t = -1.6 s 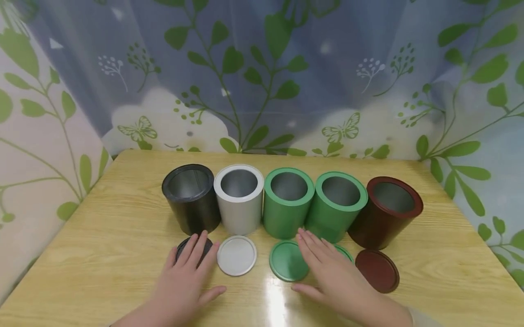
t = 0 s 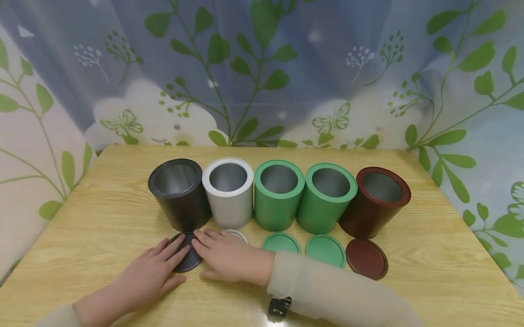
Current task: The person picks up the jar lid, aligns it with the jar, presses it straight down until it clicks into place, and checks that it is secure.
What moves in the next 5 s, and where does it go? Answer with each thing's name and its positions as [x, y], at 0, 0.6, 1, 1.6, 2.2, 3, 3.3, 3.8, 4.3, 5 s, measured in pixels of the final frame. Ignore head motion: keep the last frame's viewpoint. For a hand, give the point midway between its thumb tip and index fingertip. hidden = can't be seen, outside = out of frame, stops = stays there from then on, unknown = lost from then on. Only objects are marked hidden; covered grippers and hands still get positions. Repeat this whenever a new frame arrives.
black round lid: [184, 252] [185, 251] [181, 247] [178, 240] [171, 222] [175, 192] [175, 189] [175, 184] [178, 180] [177, 179]
left hand: [193, 257] [192, 255] [190, 252] [187, 245] [180, 228] [182, 198] [181, 195] [181, 191] unknown
right hand: [200, 252] [199, 252] [197, 246] [196, 239] [192, 222] [190, 193] unknown

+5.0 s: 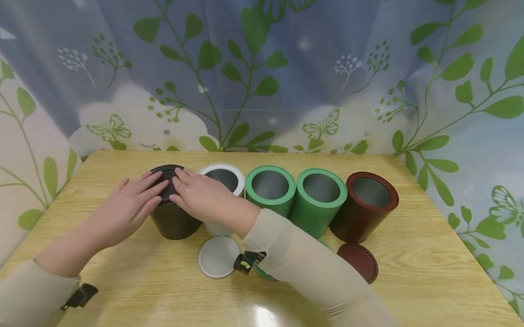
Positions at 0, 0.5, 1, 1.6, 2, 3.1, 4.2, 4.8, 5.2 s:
left hand: [171, 189] [172, 190] [172, 191] [174, 190] [174, 191] [174, 191] [174, 195] [191, 222] [203, 248]

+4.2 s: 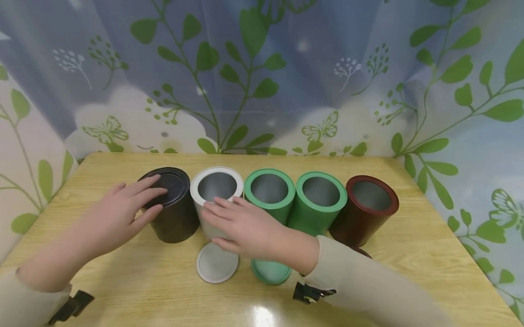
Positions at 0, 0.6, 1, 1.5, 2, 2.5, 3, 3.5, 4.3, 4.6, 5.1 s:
white round lid: [217, 262] [217, 262] [217, 262] [217, 262] [218, 262] [220, 261] [222, 256] [224, 249] [225, 239] [223, 234] [221, 221]
left hand: [171, 199] [189, 227] [201, 253] [213, 260] [217, 262] [219, 265] [220, 262] [223, 254] [223, 246] [222, 242] [220, 228]
right hand: [210, 223] [227, 248] [236, 254] [236, 258] [227, 261] [230, 261] [233, 256] [235, 251] [238, 243] [238, 238] [236, 225]

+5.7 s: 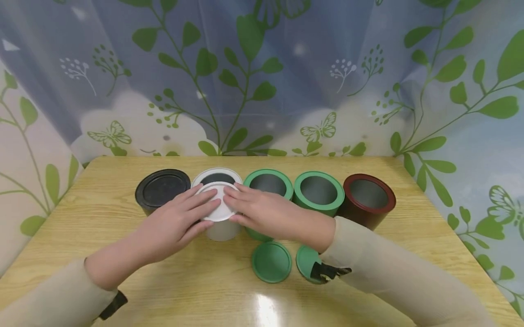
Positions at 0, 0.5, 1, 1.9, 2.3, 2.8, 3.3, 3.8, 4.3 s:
white round lid: [219, 202] [218, 198] [217, 193] [218, 187] stops
left hand: [219, 210] [219, 206] [218, 202] [220, 196] [220, 194] [221, 194] [222, 196] [219, 194] [228, 216]
right hand: [229, 206] [228, 202] [227, 197] [227, 191] [227, 190] [227, 190] [227, 191] [227, 193] [251, 224]

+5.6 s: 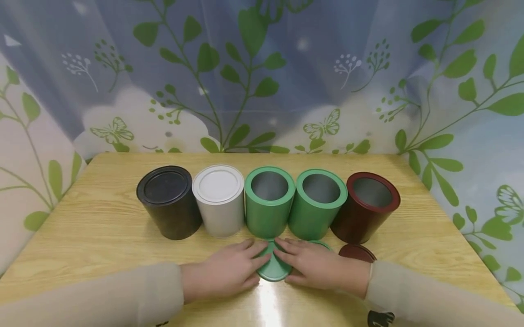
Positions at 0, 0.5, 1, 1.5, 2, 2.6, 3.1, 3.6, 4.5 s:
green round lid: [273, 260] [271, 261] [271, 260] [267, 253] [269, 244] [270, 240] [272, 236] [271, 229] [269, 206]
left hand: [265, 260] [264, 263] [264, 263] [261, 257] [261, 248] [262, 245] [263, 241] [263, 235] [264, 214]
right hand: [279, 259] [278, 260] [277, 261] [275, 254] [276, 246] [278, 244] [280, 241] [280, 234] [277, 211]

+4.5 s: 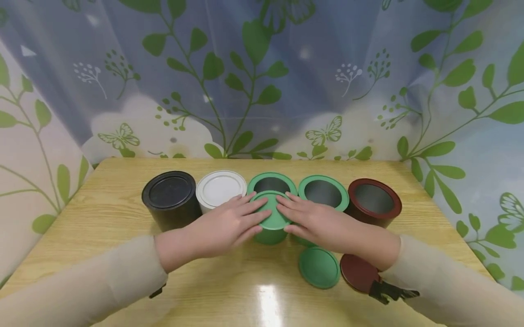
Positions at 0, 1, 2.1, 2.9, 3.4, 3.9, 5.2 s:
green round lid: [271, 210] [270, 191] stops
left hand: [266, 218] [270, 199] [271, 196] [269, 208] [281, 244] [296, 267] [310, 270]
right hand: [279, 216] [278, 196] [277, 194] [286, 209] [302, 238] [316, 259] [321, 268]

